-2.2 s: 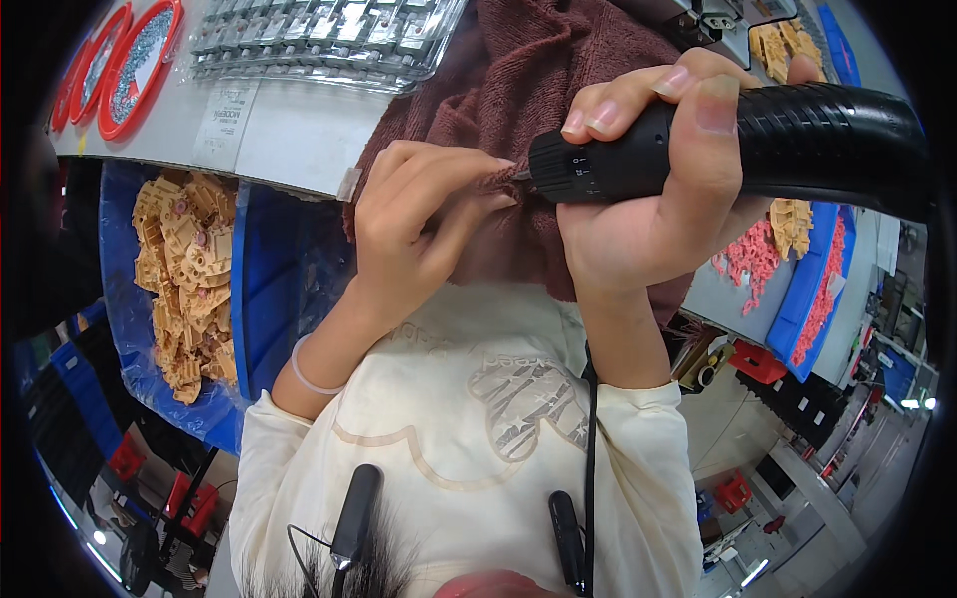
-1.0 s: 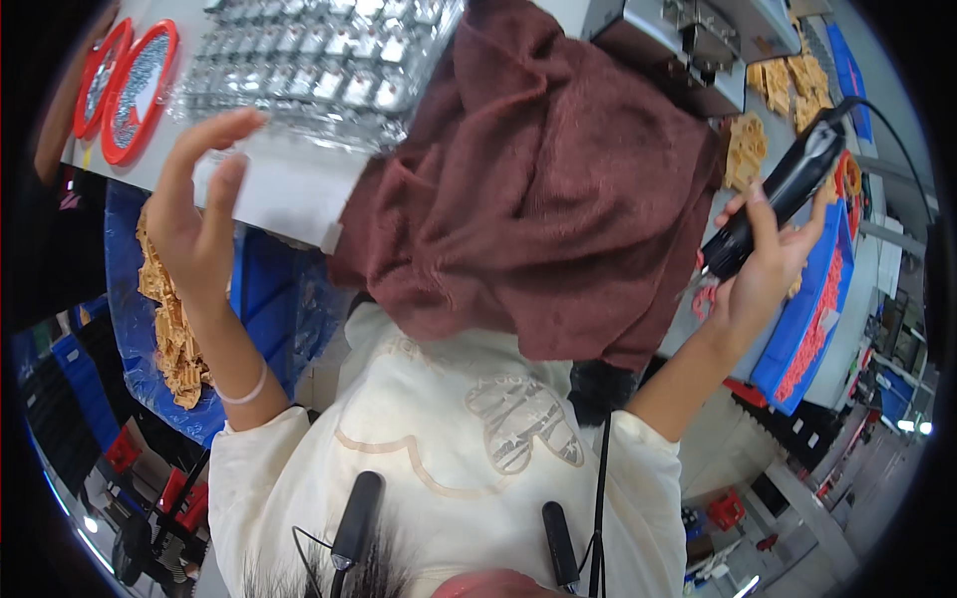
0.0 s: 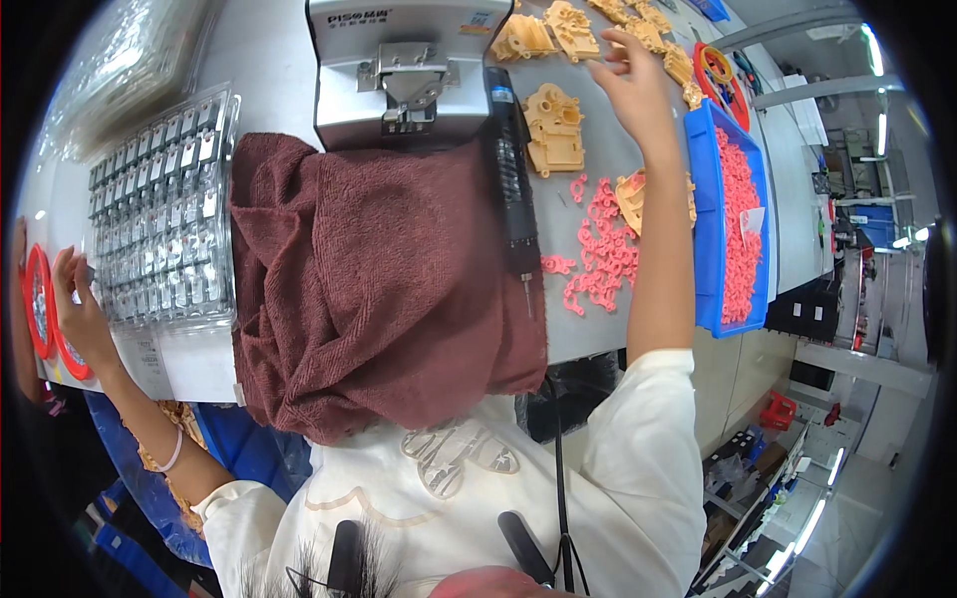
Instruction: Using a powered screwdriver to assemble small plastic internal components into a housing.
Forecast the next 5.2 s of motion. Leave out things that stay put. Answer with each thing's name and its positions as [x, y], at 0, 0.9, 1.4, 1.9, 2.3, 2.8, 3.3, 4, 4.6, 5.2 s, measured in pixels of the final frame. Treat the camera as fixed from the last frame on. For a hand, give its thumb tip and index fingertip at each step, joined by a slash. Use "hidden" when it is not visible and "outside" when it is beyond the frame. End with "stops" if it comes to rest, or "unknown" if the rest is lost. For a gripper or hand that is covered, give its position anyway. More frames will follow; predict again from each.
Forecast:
beige plastic housing: [571, 30] [628, 99] [394, 239] [415, 262] [412, 259] [415, 254] [415, 250] [382, 242] [375, 236] [388, 240]
small grey motor: [85, 275] [113, 308] [284, 272] [343, 240] [383, 221] [425, 203] [419, 203] [387, 202] [389, 199] [406, 200]
left hand: [79, 262]/[72, 249] [109, 322]/[104, 292] [283, 295]/[272, 245] [428, 207]/[446, 182] [415, 225]/[429, 196] [393, 212]/[416, 181] [384, 212]/[419, 175] [410, 304]/[395, 178] [403, 299]/[398, 181] [415, 291]/[417, 183]
right hand: [586, 63]/[598, 31] [618, 122]/[631, 93] [399, 306]/[402, 240] [514, 282]/[525, 229] [524, 284]/[528, 241] [537, 279]/[528, 245] [596, 269]/[580, 241] [615, 225]/[611, 204] [575, 194]/[576, 189] [580, 181]/[583, 173]

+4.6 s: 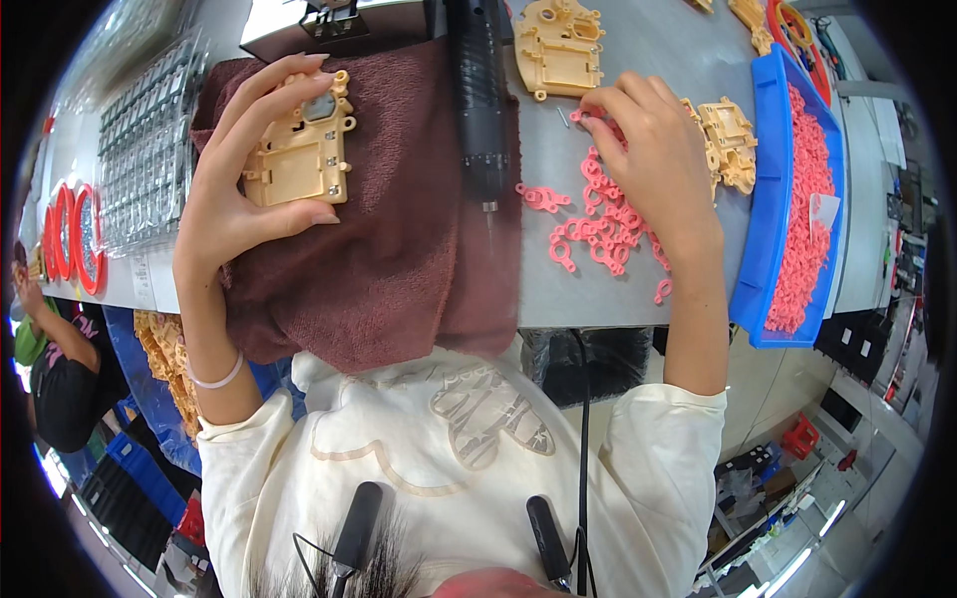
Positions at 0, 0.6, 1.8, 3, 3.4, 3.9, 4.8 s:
black electric screwdriver: [478, 87] [478, 87] [478, 87] outside hidden outside outside
beige plastic housing: [299, 147] [310, 150] [322, 158] [328, 173] [346, 176] [348, 182] [341, 184]
small pink plastic lever: hidden [603, 93] [363, 96] [352, 113] [365, 114] [369, 119] [362, 116]
left hand: [336, 219]/[329, 86] [350, 212]/[345, 86] [380, 195]/[328, 48] [356, 138]/[369, 95] [353, 138]/[363, 94] stops
right hand: [593, 119]/[596, 113] [604, 104]/[608, 95] [369, 109]/[374, 86] outside unknown

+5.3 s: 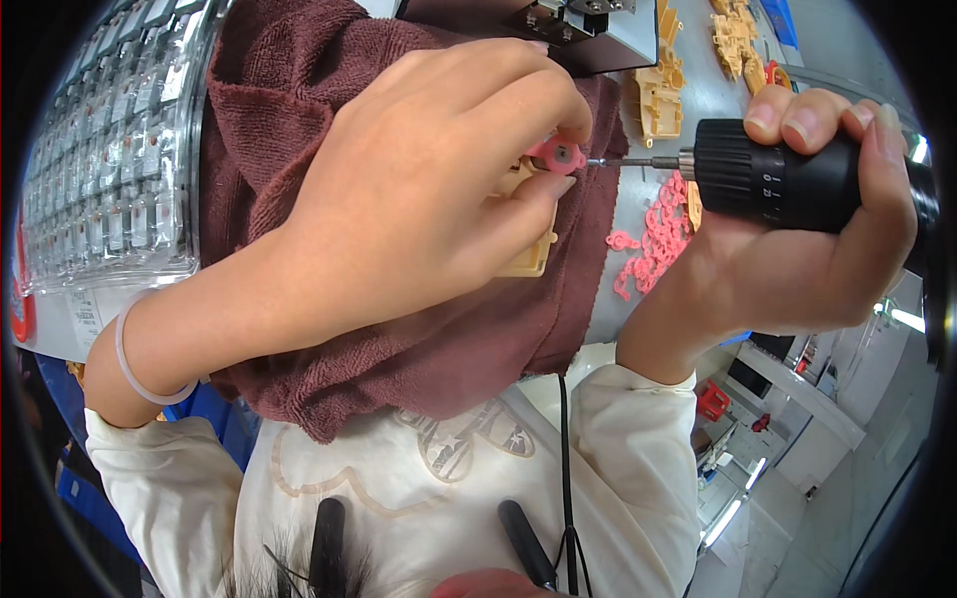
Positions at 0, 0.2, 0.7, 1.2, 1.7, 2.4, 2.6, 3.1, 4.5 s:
black electric screwdriver: [845, 182] [827, 165] [822, 197] [807, 204] [819, 165] hidden hidden outside [818, 153]
beige plastic housing: [526, 232] [528, 231] [535, 251] [530, 256] [523, 243] [538, 238] [536, 236] [545, 241] [540, 247]
small pink plastic lever: [559, 154] [559, 154] [563, 154] [560, 160] [547, 149] [575, 150] [572, 148] [583, 153] [573, 146]
left hand: [518, 171]/[554, 133] [517, 170]/[552, 134] [514, 165]/[549, 135] [515, 169]/[551, 135] [512, 161]/[547, 131] [543, 158]/[567, 120] [538, 162]/[565, 122] [532, 167]/[569, 121] [536, 159]/[563, 103]
right hand: [892, 163]/[863, 115] [884, 165]/[852, 108] [869, 205]/[826, 125] [858, 185]/[808, 126] unknown

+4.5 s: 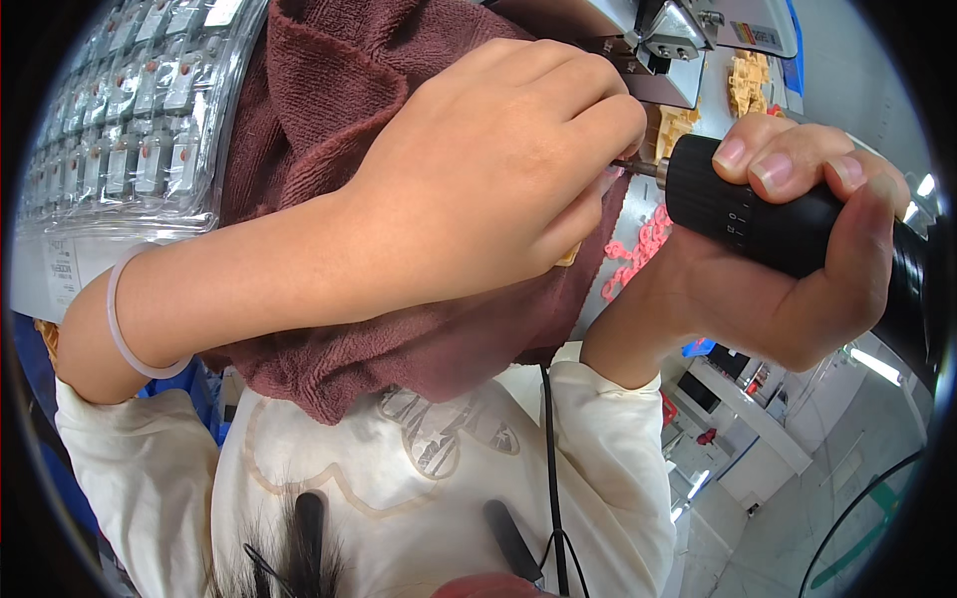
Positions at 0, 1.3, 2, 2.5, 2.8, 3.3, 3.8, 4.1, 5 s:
black electric screwdriver: [822, 232] [843, 295] [794, 338] [655, 141] [626, 140] stops
beige plastic housing: [568, 251] [563, 216] hidden hidden hidden hidden hidden hidden hidden
beige plastic housing: [676, 129] [676, 129] [676, 129] [676, 129] [676, 129] [711, 148] [541, 193] [531, 203] [534, 228]
small grey motor: hidden hidden hidden hidden hidden hidden [352, 92] [514, 165] [569, 168]
right hand: [885, 231]/[847, 176] [861, 284]/[891, 248] [774, 318]/[810, 281] [604, 172]/[689, 124] [665, 147]/[689, 114] [677, 140]/[714, 125] [523, 236]/[598, 125] [577, 240]/[641, 169] [659, 266]/[689, 241]

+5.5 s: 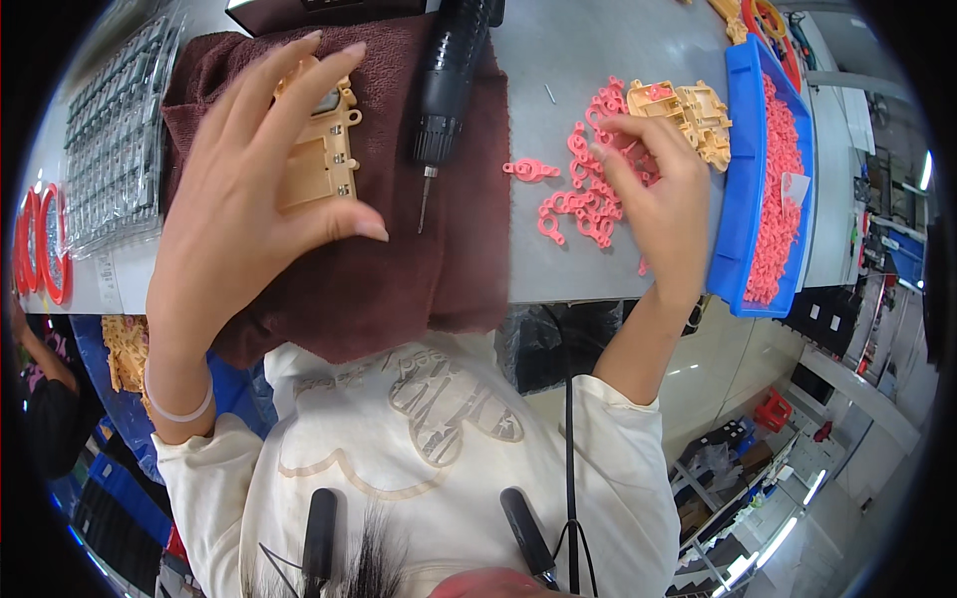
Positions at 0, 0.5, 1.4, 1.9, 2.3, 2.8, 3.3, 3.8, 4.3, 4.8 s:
black electric screwdriver: [453, 63] [453, 63] [453, 63] [453, 63] [482, 60] outside hidden hidden hidden hidden
beige plastic housing: [317, 142] [308, 131] [341, 138] [317, 133] [330, 118] [346, 149] [352, 136] [353, 60] [365, 57] [356, 53]
small pink plastic lever: hidden [616, 114] [359, 87] [367, 76] [347, 65] [363, 74] [375, 80] hidden hidden hidden
left hand: [351, 188]/[347, 64] [323, 209]/[356, 62] [373, 181]/[339, 10] [370, 186]/outside [372, 168]/[352, 13] [361, 86]/[356, 57] [369, 96]/[365, 70] [371, 105]/[365, 69] stops
right hand: [608, 149]/[613, 128] [601, 118]/[610, 109] [363, 98]/[365, 64] [364, 99]/[371, 68] [455, 89]/[517, 24] outside unknown

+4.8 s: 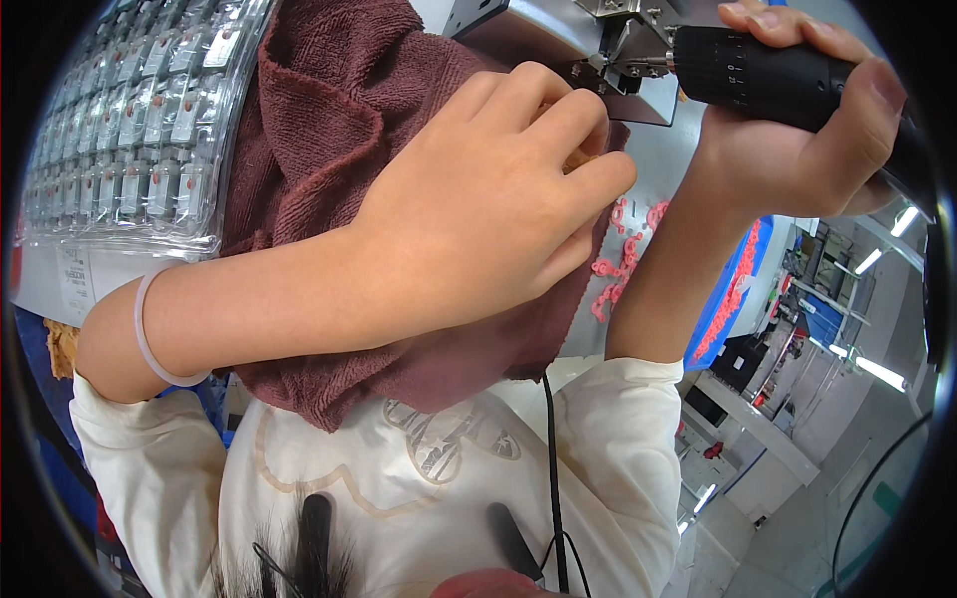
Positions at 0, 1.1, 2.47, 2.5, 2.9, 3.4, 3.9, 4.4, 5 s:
black electric screwdriver: [819, 90] [811, 285] [810, 303] [810, 303] [810, 318] [812, 317] [800, 306] [795, 297] [782, 299]
left hand: [557, 209]/[591, 189] [563, 203]/[604, 193] [559, 207]/[608, 193] [560, 208]/[608, 194] [566, 217]/[599, 202] [565, 211]/[607, 201] [562, 204]/[607, 192] [564, 201]/[610, 191] [547, 212]/[599, 192]

